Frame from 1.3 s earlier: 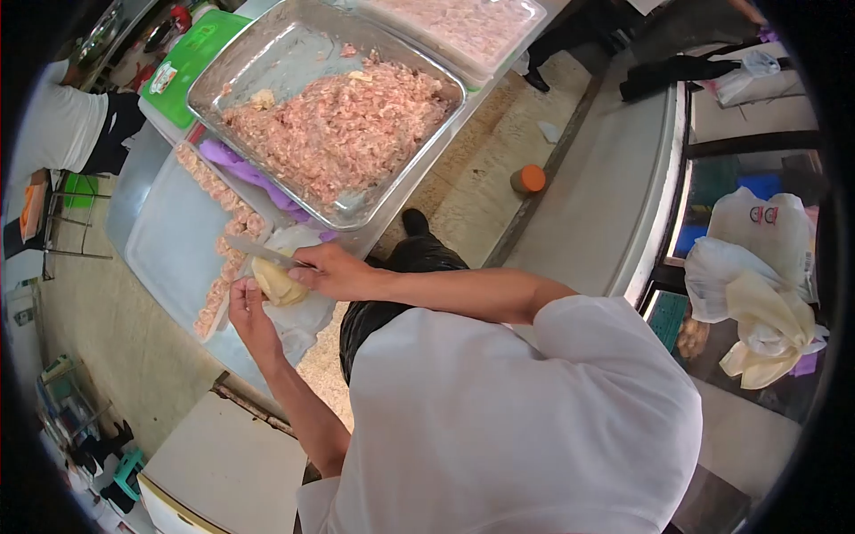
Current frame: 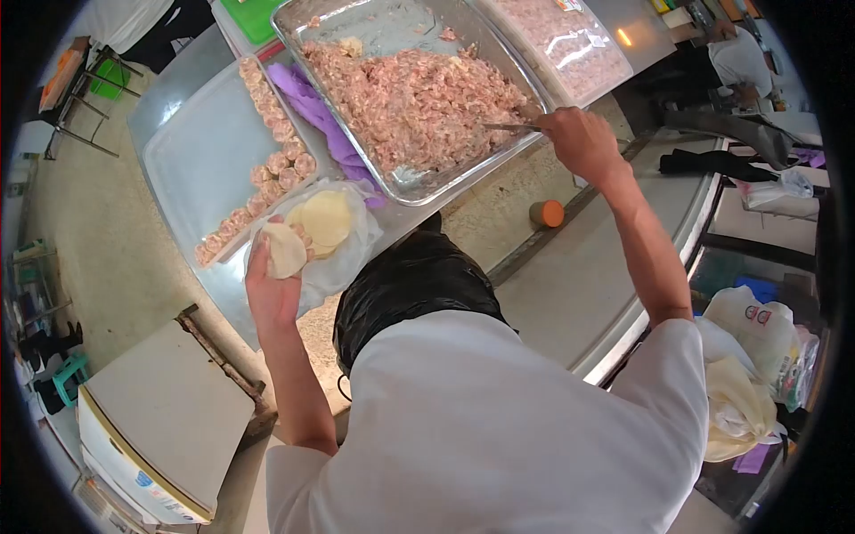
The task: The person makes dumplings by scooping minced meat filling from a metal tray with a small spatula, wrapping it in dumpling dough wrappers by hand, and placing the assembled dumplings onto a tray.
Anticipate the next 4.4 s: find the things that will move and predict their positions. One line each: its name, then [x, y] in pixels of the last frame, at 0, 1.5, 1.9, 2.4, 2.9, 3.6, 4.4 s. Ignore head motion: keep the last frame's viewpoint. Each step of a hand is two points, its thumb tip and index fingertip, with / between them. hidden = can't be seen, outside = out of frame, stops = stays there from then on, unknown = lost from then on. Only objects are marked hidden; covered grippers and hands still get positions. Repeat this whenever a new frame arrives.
small metal spatula: [514, 127] [422, 166] [431, 154] [427, 160] [396, 172] [448, 152] [473, 178]
dumpling wrapper / dumpling: [282, 250] [346, 157] [319, 194] [329, 190] [351, 168] [382, 169] [416, 204]
left hand: [264, 239]/[273, 218] [326, 155]/[337, 133] [280, 190]/[301, 166] [288, 197]/[307, 171] [311, 171]/[331, 149] [366, 160]/[375, 144] [451, 202]/[428, 192]
right hand: [556, 131]/[543, 132] [469, 180]/[452, 157] [470, 152]/[464, 155] [458, 160]/[457, 157] [445, 187]/[424, 168] [498, 148]/[486, 139] [511, 158]/[522, 158]

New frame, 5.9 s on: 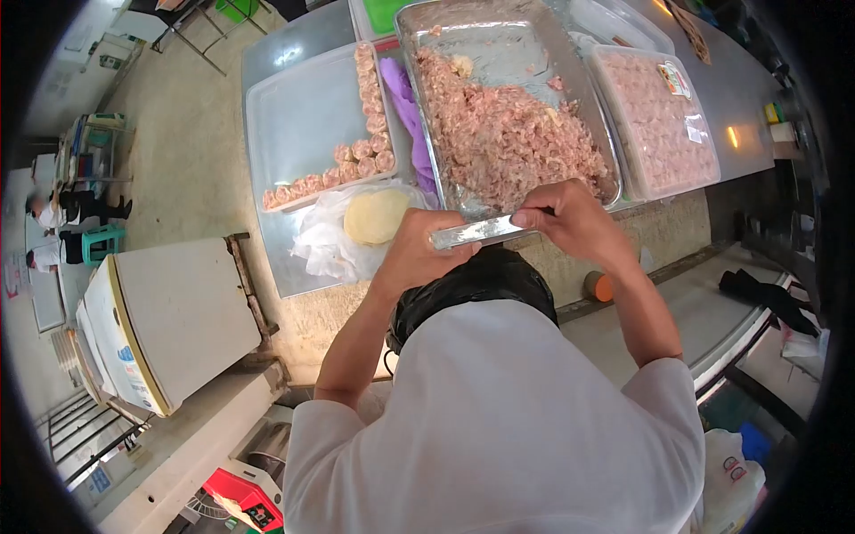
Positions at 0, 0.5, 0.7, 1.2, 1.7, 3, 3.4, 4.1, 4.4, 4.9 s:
small metal spatula: [481, 230] [467, 228] [459, 233] [447, 216] [410, 222] [468, 219] [496, 206] [367, 171] [361, 172] [352, 179]
dumpling wrapper / dumpling: [442, 239] [419, 237] [413, 239] [383, 230] [367, 226] hidden [325, 162] stops
dumpling wrapper / dumpling: hidden hidden hidden hidden hidden [378, 217] [388, 210] [364, 222] [363, 226] [360, 230]
left hand: [482, 251]/[464, 243] [457, 252]/[447, 233] [450, 249]/[439, 237] [414, 249]/[406, 218] [392, 240]/[392, 218] [361, 184]/[366, 167] [389, 217]/[388, 210] [358, 217]/[361, 210] [357, 217]/[360, 219] [353, 217]/[360, 221]
right hand: [520, 218]/[535, 218] [508, 217]/[529, 223] [499, 220]/[517, 220] [478, 210]/[497, 219] [442, 215]/[466, 228] [481, 255]/[486, 240] [511, 232]/[509, 215] [372, 210]/[381, 224] [368, 216]/[375, 226] [365, 224]/[370, 234]

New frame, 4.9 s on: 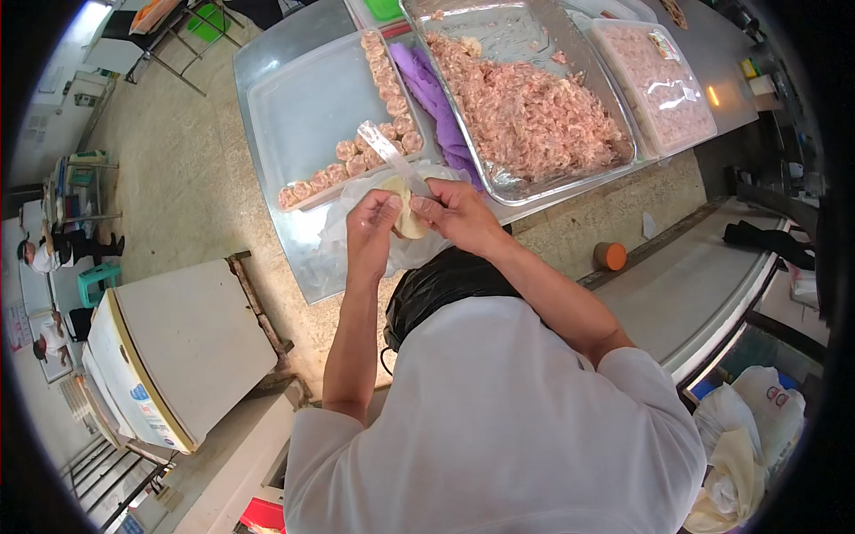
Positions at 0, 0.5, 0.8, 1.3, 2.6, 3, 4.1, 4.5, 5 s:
small metal spatula: [393, 156] [493, 137] [501, 96] [512, 139] [521, 155] [524, 152] [501, 181] [488, 181] [516, 159]
dumpling wrapper / dumpling: [405, 211] [314, 203] [367, 200] [398, 200] [418, 165] [421, 180] [454, 172] [447, 170] [413, 188]
left hand: [395, 198]/[402, 202] [289, 204]/[301, 187] [355, 197]/[356, 176] [376, 189]/[384, 169] [386, 151]/[410, 134] [383, 169]/[406, 153] [417, 162]/[449, 147] [412, 158]/[436, 147] [383, 177]/[400, 160]
right hand: [413, 202]/[417, 213] [517, 159]/[504, 141] [532, 117]/[519, 105] [531, 155]/[520, 145] [556, 177]/[543, 167] [557, 174]/[547, 164] [546, 196]/[533, 179] [535, 204]/[522, 186] [555, 172]/[545, 168]

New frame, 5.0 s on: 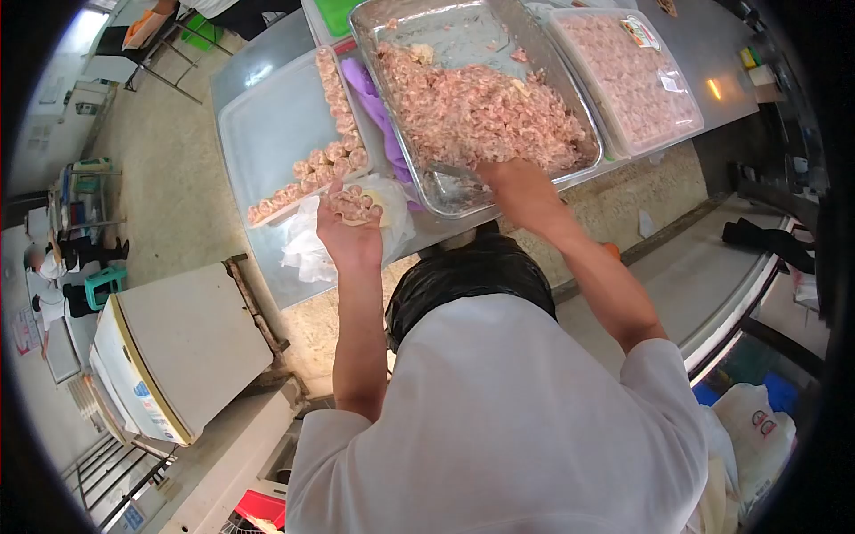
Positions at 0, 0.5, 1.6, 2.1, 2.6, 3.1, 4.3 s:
small metal spatula: [454, 171] [414, 195] [442, 218] [472, 199] [499, 204] [526, 182] [361, 202]
dumpling wrapper / dumpling: [354, 206] [374, 183] [418, 234] [426, 219] [442, 223] [467, 211] [328, 235]
left hand: [323, 198]/[341, 180] [340, 176]/[362, 167] [447, 250]/[435, 232] [465, 243]/[450, 213] [481, 227]/[458, 228] [512, 226]/[490, 186] [359, 245]/[349, 214]
right hand: [497, 182]/[487, 177] [459, 218]/[443, 194] [477, 197]/[496, 193] [507, 186]/[524, 195] [538, 184]/[551, 184] [558, 165]/[576, 166] [382, 179]/[418, 178]

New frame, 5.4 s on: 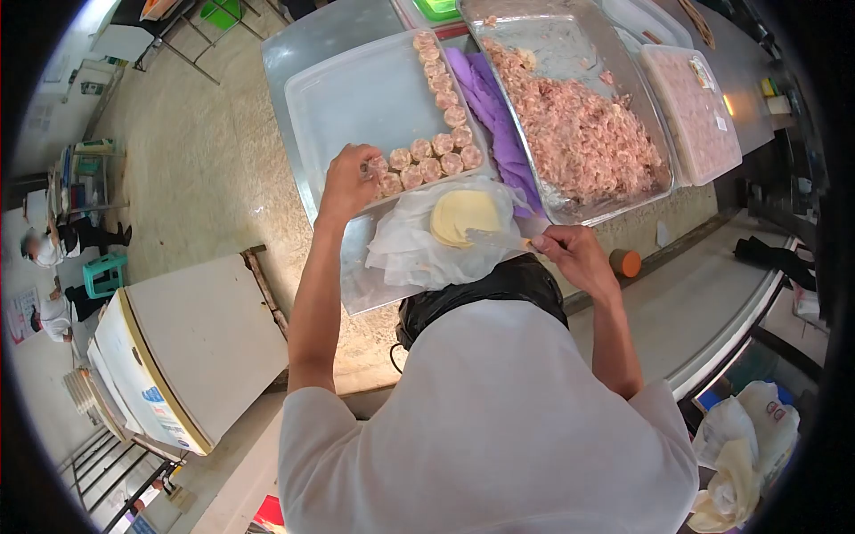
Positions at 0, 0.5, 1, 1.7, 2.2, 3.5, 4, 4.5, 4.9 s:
small metal spatula: [505, 240] [549, 198] [615, 186] [611, 189] [593, 208] [552, 209] [577, 205] [590, 233] [613, 190]
dumpling wrapper / dumpling: [468, 215] [468, 215] [431, 198] [472, 239] [479, 225] [499, 200] [508, 199] [528, 248] [534, 221]
left hand: [371, 172]/[379, 151] [430, 190]/[432, 177] [429, 186]/[432, 177] [490, 236]/[483, 229] [482, 214]/[482, 199] [465, 188]/[497, 177] [486, 190]/[501, 182] [572, 273]/[555, 234] [585, 257]/[562, 213]
right hand: [536, 239]/[553, 254] [571, 231]/[571, 217] [643, 213]/[630, 196] [644, 200]/[629, 192] [616, 209]/[604, 203] [593, 228]/[582, 209] [610, 210]/[604, 199] [627, 214]/[635, 209] [641, 184]/[650, 189]

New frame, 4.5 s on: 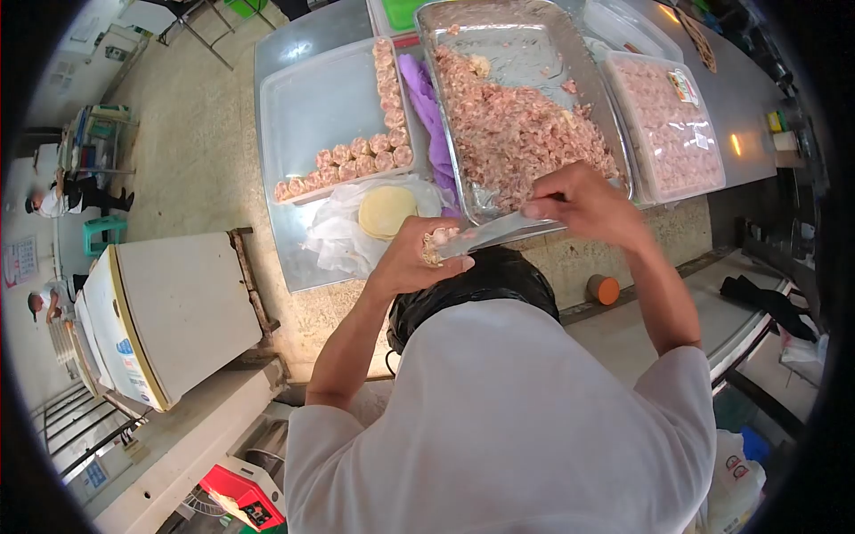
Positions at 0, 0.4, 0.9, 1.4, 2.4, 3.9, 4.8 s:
small metal spatula: [488, 231] [523, 189] [498, 219] [481, 219] [435, 220] [422, 246] [485, 217]
dumpling wrapper / dumpling: [438, 244] [439, 216] [437, 236] [426, 236] [403, 237] [294, 167] [306, 169]
left hand: [470, 272]/[459, 231] [474, 254]/[459, 209] [477, 248]/[460, 240] [471, 244]/[457, 224] [428, 243]/[415, 235] [301, 174]/[310, 152] [418, 229]/[411, 217]
right hand: [533, 214]/[546, 211] [555, 183]/[571, 191] [532, 206]/[546, 209] [521, 202]/[536, 205] [473, 199]/[489, 196] [446, 249]/[458, 262] [493, 236]/[492, 229]

